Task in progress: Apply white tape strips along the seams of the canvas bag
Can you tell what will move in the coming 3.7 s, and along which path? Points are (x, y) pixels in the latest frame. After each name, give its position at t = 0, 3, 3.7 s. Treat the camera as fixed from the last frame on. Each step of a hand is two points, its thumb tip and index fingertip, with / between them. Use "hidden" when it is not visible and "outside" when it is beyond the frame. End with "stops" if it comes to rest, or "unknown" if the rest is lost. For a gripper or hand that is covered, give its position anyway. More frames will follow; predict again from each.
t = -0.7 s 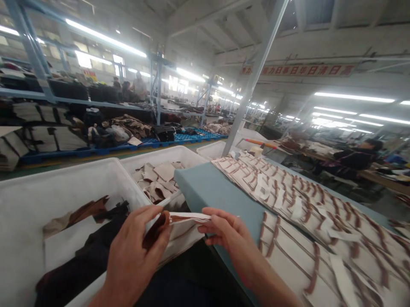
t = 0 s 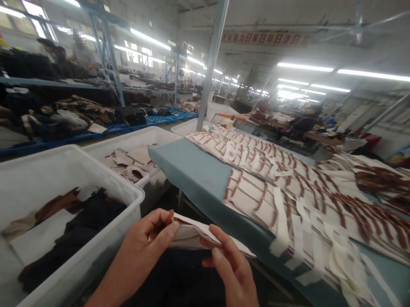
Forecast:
cream canvas bag with brown lining: (195, 235) hidden (219, 255)
white tape strip: hidden (309, 217) (226, 237)
right hand: (213, 243)/(208, 228) (307, 225)/(306, 235) (232, 247)/(241, 251)

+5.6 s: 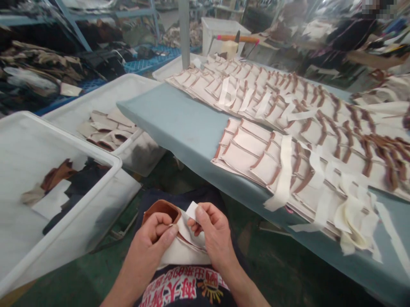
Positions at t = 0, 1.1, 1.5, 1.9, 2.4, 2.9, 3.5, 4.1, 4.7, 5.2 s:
cream canvas bag with brown lining: (176, 240) (166, 235) (164, 233) (167, 233) (159, 224) (156, 228) (175, 265) (175, 286) stops
white tape strip: (193, 212) (176, 223) (174, 223) (176, 222) (177, 221) (176, 250) (163, 271) (154, 295) (154, 287) (157, 286)
left hand: (181, 225)/(173, 230) (167, 210)/(165, 234) (168, 212)/(171, 231) (169, 211)/(168, 230) (172, 224)/(176, 225) (163, 227)/(169, 235) (165, 230)/(165, 246) (163, 250)/(157, 262) (165, 236)/(158, 249) (161, 233)/(154, 250)
right hand: (193, 203)/(191, 216) (181, 218)/(180, 227) (178, 218)/(178, 229) (177, 216)/(179, 225) (171, 216)/(177, 218) (164, 225)/(171, 225) (170, 222)/(170, 228) (162, 243)/(171, 244) (176, 229)/(173, 238) (172, 243)/(177, 239)

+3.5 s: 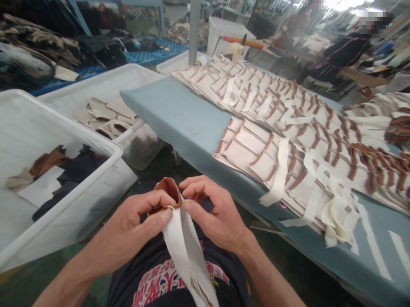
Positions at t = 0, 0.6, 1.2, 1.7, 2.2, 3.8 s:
cream canvas bag with brown lining: (186, 239) (186, 256) (184, 256) (184, 259) (176, 261) hidden
white tape strip: (175, 243) (167, 263) (166, 257) (167, 257) (165, 272) hidden
left hand: (177, 208)/(175, 224) (174, 225)/(167, 237) (176, 213)/(168, 226) (172, 212)/(163, 228) (172, 230)/(140, 243) unknown
right hand: (181, 201)/(180, 207) (177, 217)/(181, 222) (185, 209)/(182, 217) (182, 221)/(185, 218) (178, 233)/(185, 239) unknown

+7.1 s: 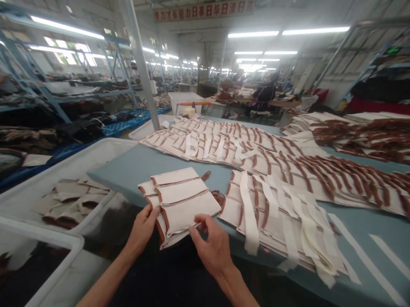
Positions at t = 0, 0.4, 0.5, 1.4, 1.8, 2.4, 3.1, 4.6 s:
small stack of cream canvas bags: (178, 196) (170, 200) (170, 199) (167, 196) (170, 190) stops
cream canvas bag with brown lining: (190, 213) (182, 218) (184, 217) (200, 165) (166, 207) outside outside outside
right hand: (191, 224)/(191, 219) (173, 209)/(171, 208) (174, 207)/(173, 210) (218, 149)/(218, 154) (190, 168)/(195, 180) (160, 260)/(167, 272) outside outside

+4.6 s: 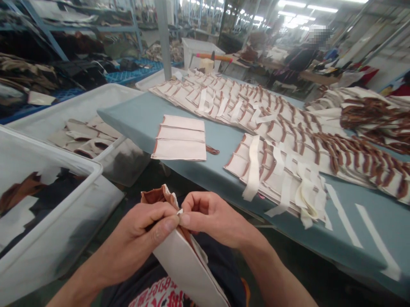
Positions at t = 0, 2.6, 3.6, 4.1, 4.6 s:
cream canvas bag with brown lining: (179, 252) hidden hidden hidden (169, 240)
white tape strip: hidden (289, 172) (278, 192) (193, 196) (171, 218)
right hand: (165, 226)/(186, 221) (291, 182)/(288, 181) (282, 191)/(280, 198) (211, 205)/(209, 212) (194, 212)/(188, 221)

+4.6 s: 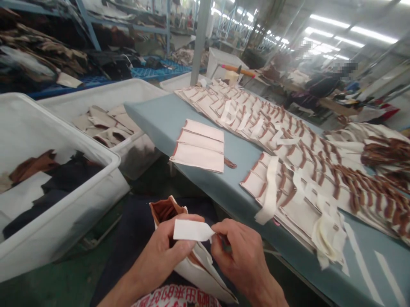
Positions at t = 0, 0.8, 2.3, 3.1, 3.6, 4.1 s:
cream canvas bag with brown lining: (189, 254) (188, 254) (191, 256) (185, 242) (183, 244) (178, 241)
white tape strip: (193, 230) (199, 228) (203, 219) (200, 244) (200, 235) (194, 233)
left hand: (196, 239)/(202, 227) (190, 229)/(196, 236) (194, 236)/(185, 228) (190, 223)/(183, 249) (186, 220)/(176, 247) (181, 221)/(176, 247)
right hand: (218, 229)/(212, 238) (225, 229)/(218, 238) (204, 216)/(197, 223) (201, 241)/(197, 253) (198, 229)/(195, 238) (190, 227)/(186, 234)

